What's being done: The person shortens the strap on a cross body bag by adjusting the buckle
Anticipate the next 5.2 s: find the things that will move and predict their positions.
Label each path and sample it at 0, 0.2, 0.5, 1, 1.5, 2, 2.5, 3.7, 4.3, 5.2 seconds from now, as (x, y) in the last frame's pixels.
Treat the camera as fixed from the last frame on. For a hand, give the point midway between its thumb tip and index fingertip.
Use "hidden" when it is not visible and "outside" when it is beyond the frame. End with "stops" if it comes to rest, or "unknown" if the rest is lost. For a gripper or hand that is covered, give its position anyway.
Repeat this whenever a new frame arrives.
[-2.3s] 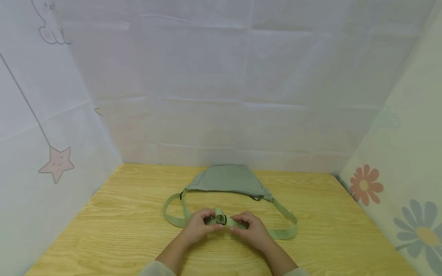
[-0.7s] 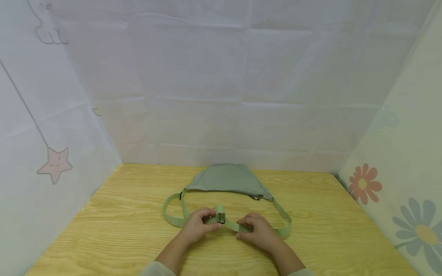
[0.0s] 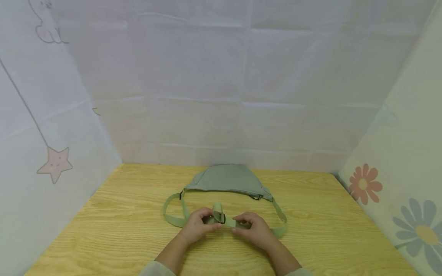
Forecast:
left hand: (226, 223) (226, 224) (226, 224) (226, 226) (225, 227) (224, 228) (218, 226) (201, 226) (192, 224) (187, 222)
right hand: (236, 226) (233, 225) (230, 224) (230, 223) (228, 222) (226, 223) (228, 222) stops

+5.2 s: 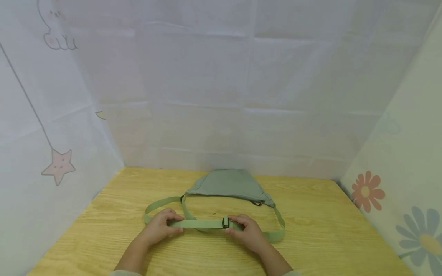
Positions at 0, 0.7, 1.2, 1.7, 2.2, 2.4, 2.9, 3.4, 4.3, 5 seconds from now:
left hand: (188, 226) (188, 225) (207, 226) (223, 227) (229, 228) stops

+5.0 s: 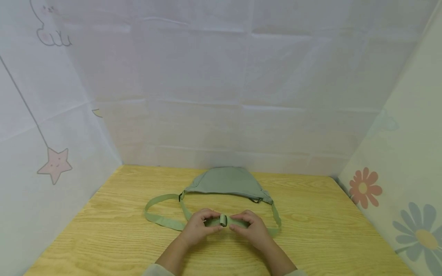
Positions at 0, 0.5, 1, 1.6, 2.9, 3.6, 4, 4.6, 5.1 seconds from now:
left hand: (227, 223) (227, 223) (225, 222) (224, 221) (219, 220) (219, 221) (222, 223) (228, 224) (229, 225)

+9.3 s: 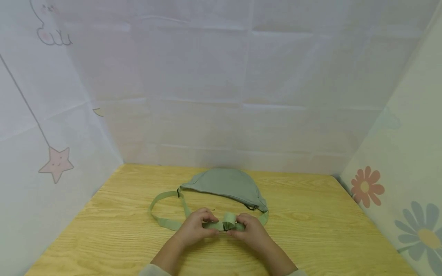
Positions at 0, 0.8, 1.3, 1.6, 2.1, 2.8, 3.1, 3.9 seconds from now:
left hand: (224, 229) (217, 228) (214, 228) (212, 228) (202, 227) (193, 226) (193, 226) (223, 227)

